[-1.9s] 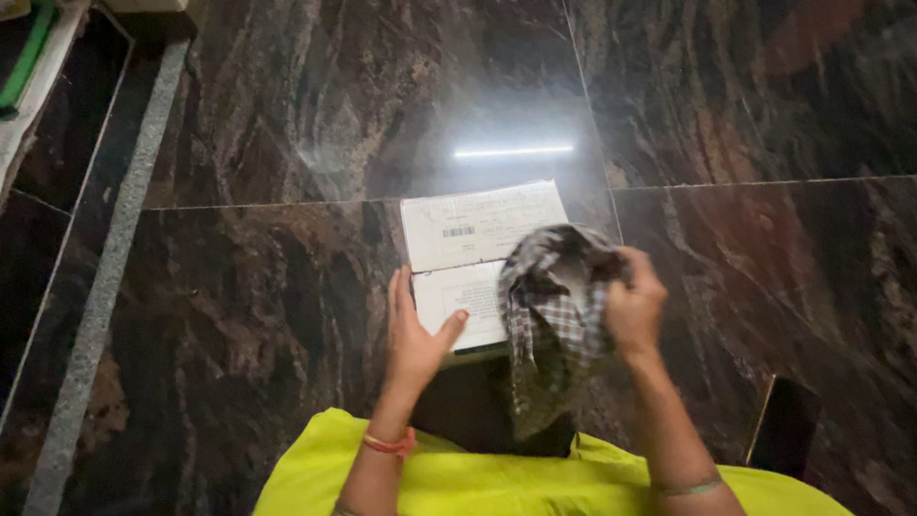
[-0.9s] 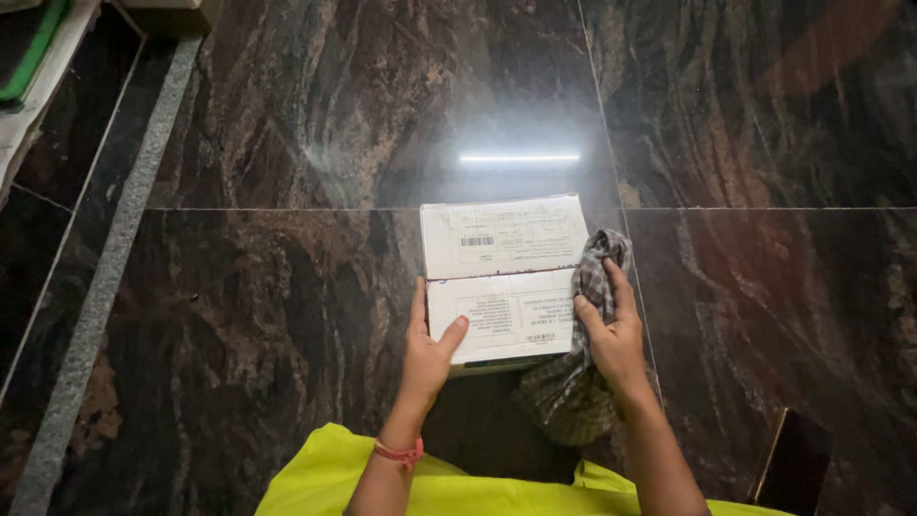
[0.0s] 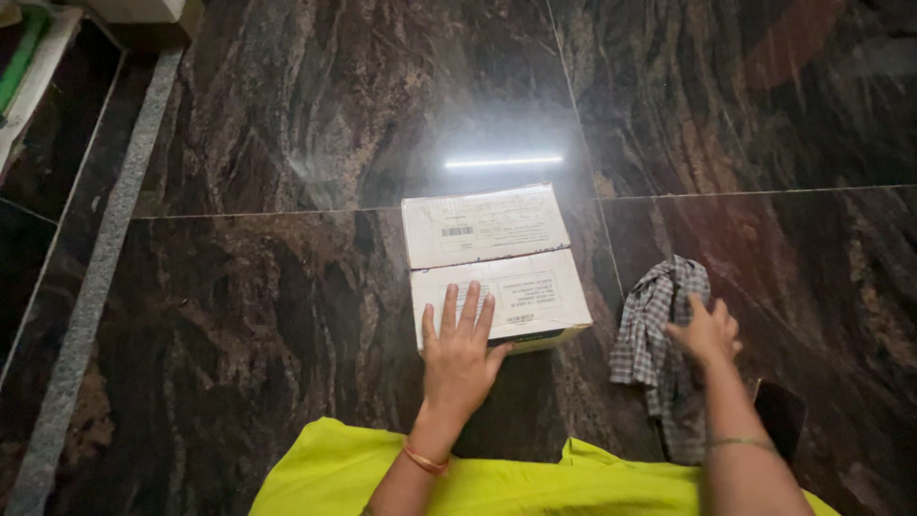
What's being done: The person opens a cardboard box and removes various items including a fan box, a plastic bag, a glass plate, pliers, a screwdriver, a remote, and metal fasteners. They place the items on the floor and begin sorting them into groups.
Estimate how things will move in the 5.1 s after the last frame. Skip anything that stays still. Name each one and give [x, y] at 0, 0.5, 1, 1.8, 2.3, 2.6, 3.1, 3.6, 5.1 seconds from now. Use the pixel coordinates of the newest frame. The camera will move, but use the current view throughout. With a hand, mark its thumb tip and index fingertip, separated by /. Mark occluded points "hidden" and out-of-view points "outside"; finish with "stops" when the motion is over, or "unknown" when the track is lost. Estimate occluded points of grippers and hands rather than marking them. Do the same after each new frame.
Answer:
cardboard fan box: [494, 267] [494, 267] [494, 267] [479, 269] [480, 269] [485, 272] [493, 296] [500, 284] [498, 275]
checkered cloth: [659, 341] [633, 322] [708, 330] [723, 340] stops
left hand: [510, 348]/[489, 299] [505, 350]/[485, 303] [501, 350]/[480, 303] [441, 325]/[399, 292] [449, 334]/[399, 293] [415, 323]/[404, 308] [456, 386]/[412, 285] [506, 359]/[462, 290] [508, 333]/[466, 294]
right hand: [656, 326]/[690, 290] [611, 337]/[626, 295] [674, 320]/[705, 294] [557, 264]/[569, 250] [553, 270]/[565, 259] [613, 251]/[584, 254] [596, 283]/[592, 261] [536, 307]/[561, 257] [504, 212]/[530, 187]

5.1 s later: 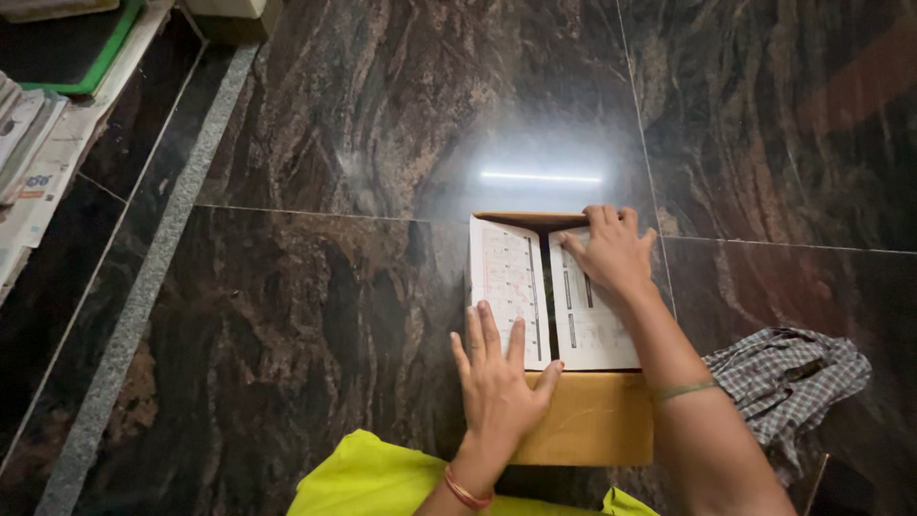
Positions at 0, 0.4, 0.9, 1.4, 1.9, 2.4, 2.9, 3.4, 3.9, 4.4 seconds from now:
left hand: [558, 364]/[515, 318] [559, 362]/[513, 318] [550, 342]/[510, 286] [555, 349]/[522, 278] [551, 333]/[505, 280] [426, 337]/[407, 307] [487, 349]/[454, 309] [481, 340]/[449, 309] [486, 347]/[459, 318] [488, 360]/[469, 319]
right hand: [559, 236]/[588, 212] [558, 241]/[594, 197] [561, 350]/[615, 287] [560, 357]/[614, 290] [556, 343]/[610, 285] [552, 344]/[608, 286] [554, 356]/[605, 290] [729, 318]/[748, 300] [635, 343]/[638, 317] [643, 342]/[641, 318]

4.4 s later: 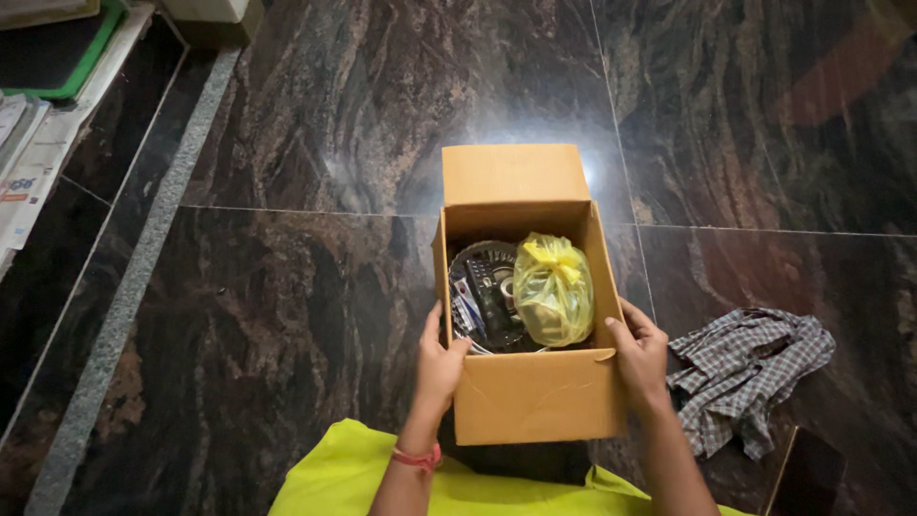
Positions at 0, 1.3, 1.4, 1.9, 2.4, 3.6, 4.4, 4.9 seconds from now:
cardboard fan box: [524, 285] [489, 258] [494, 256] [513, 259] [522, 263] [561, 254] [520, 265] [523, 270]
yellow plastic bag: [553, 291] hidden hidden hidden hidden hidden [626, 279] [634, 318]
left hand: [467, 338]/[449, 300] [565, 290]/[547, 244] [574, 299]/[557, 251] [590, 325]/[579, 272] [597, 350]/[574, 286] [544, 306]/[483, 271] [476, 336]/[440, 296] [471, 338]/[436, 297]
right hand: [612, 319]/[611, 297] [566, 325]/[569, 315] [558, 323]/[551, 320] [613, 292]/[584, 285] [578, 287]/[561, 282] [630, 289]/[612, 282] [578, 327]/[573, 313] [570, 336]/[567, 321]

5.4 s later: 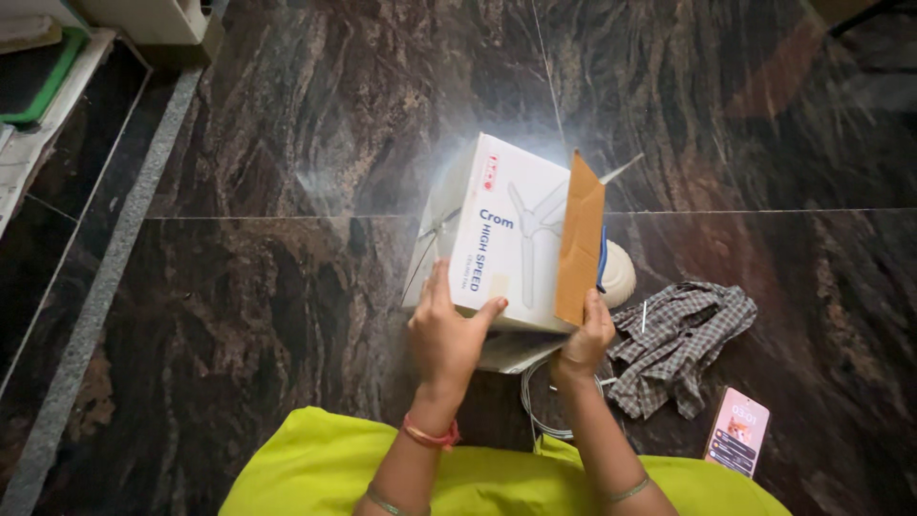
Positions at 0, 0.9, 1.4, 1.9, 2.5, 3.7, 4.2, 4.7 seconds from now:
cardboard fan box: [509, 241] [521, 229] [523, 220] [512, 228] [413, 268] [493, 250] [376, 268] [337, 280]
left hand: [503, 301]/[446, 257] [483, 299]/[430, 257] [485, 303]/[426, 254] [458, 316]/[406, 268] [352, 344]/[322, 312] [421, 342]/[366, 283] [319, 353]/[296, 321] [275, 334]/[253, 316]
right hand: [597, 291]/[579, 280] [598, 288]/[581, 281] [607, 294]/[587, 280] [587, 308]/[574, 292] [419, 345]/[429, 322] [547, 339]/[545, 311] [362, 367]/[382, 346] [281, 326]/[301, 315]

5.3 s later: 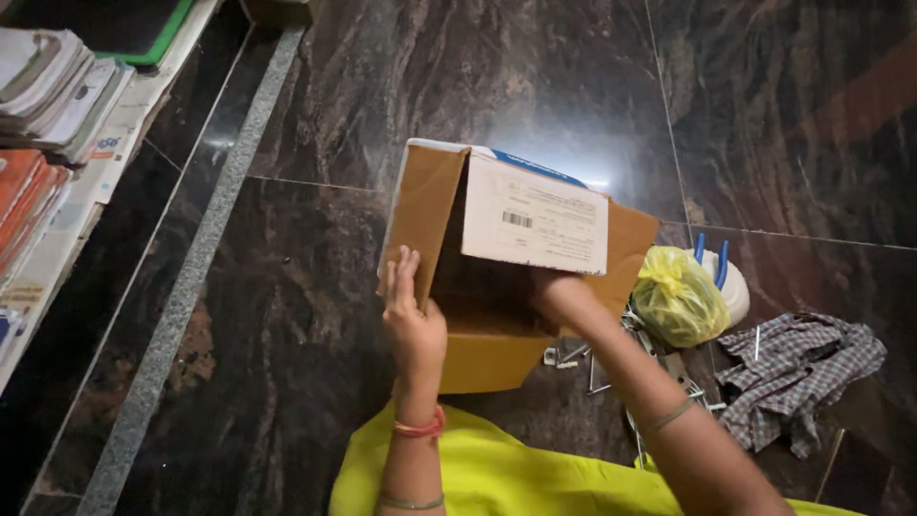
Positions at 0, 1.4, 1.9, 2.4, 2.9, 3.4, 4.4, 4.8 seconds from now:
cardboard fan box: [499, 258] [484, 234] [502, 234] [511, 239] [483, 234] [462, 237] [414, 205] [418, 196]
slim metal tool: hidden hidden hidden hidden [489, 309] [468, 316] [631, 306] hidden
left hand: [423, 301]/[413, 255] [392, 298]/[378, 257] [402, 293]/[394, 255] [404, 296]/[397, 259] [385, 294]/[369, 258] [373, 293]/[357, 260] [482, 287]/[465, 267] [516, 341]/[499, 324]
right hand: [523, 286]/[523, 268] [509, 304]/[504, 294] [484, 303]/[483, 279] [500, 307]/[496, 293] [504, 315]/[506, 316] [487, 318]/[492, 311] [633, 321]/[638, 314] [672, 346]/[679, 339]

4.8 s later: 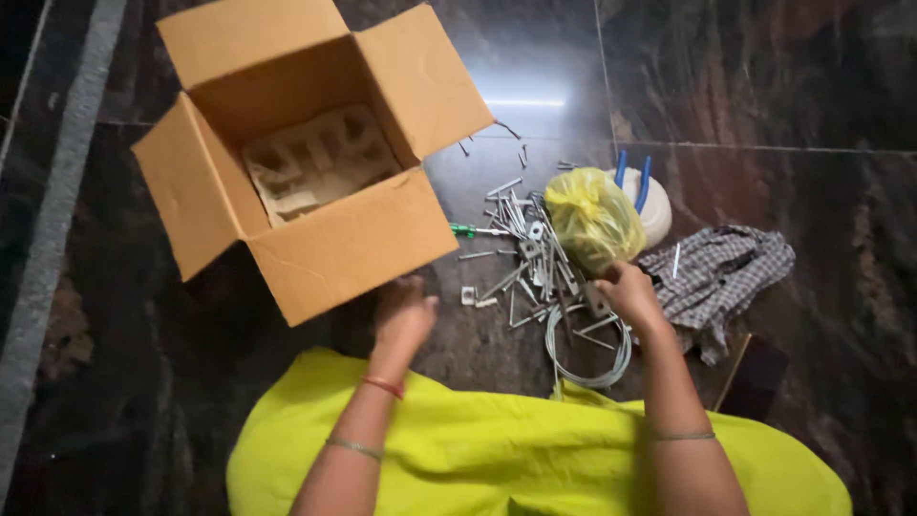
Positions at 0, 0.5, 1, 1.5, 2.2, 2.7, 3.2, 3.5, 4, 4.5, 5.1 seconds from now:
cardboard fan box: [304, 146] [304, 146] [304, 146] [297, 149] [282, 156] [292, 156] stops
checkered cloth: [716, 282] [716, 282] [716, 282] [716, 282] [716, 282] [716, 282] [716, 282] [716, 282] [716, 332] [701, 356] [701, 356]
yellow plastic bag: [593, 218] [593, 218] [593, 218] [583, 197] [597, 213] stops
coil of metal wire: [587, 341] [587, 341] [529, 285] [525, 294] [525, 294] [525, 294] [532, 297] [543, 291] [537, 301] stops
pile of metal bolts and brackets: [527, 251] [527, 251] [517, 211] stops
silver bolt: [675, 261] [675, 261] [675, 261] [675, 261] [690, 271] [700, 277] [674, 257] hidden hidden hidden hidden
left hand: [437, 296]/[419, 280] [459, 289]/[447, 277] [501, 302]/[483, 278] [471, 264]/[446, 239] [425, 259]/[395, 251] [616, 293]/[584, 242] [580, 308]/[549, 266] [575, 305]/[541, 273] [612, 323]/[590, 282] [651, 330]/[639, 283] [657, 323]/[643, 281]
right hand: [599, 285]/[606, 276] [600, 302]/[619, 292] [560, 286]/[563, 290] [574, 230]/[616, 188] [669, 218]/[698, 200] [689, 294]/[698, 267] [670, 273]/[672, 271] [636, 234]/[629, 233] [688, 314]/[689, 272] [682, 242]/[684, 235] [659, 217]/[685, 203]

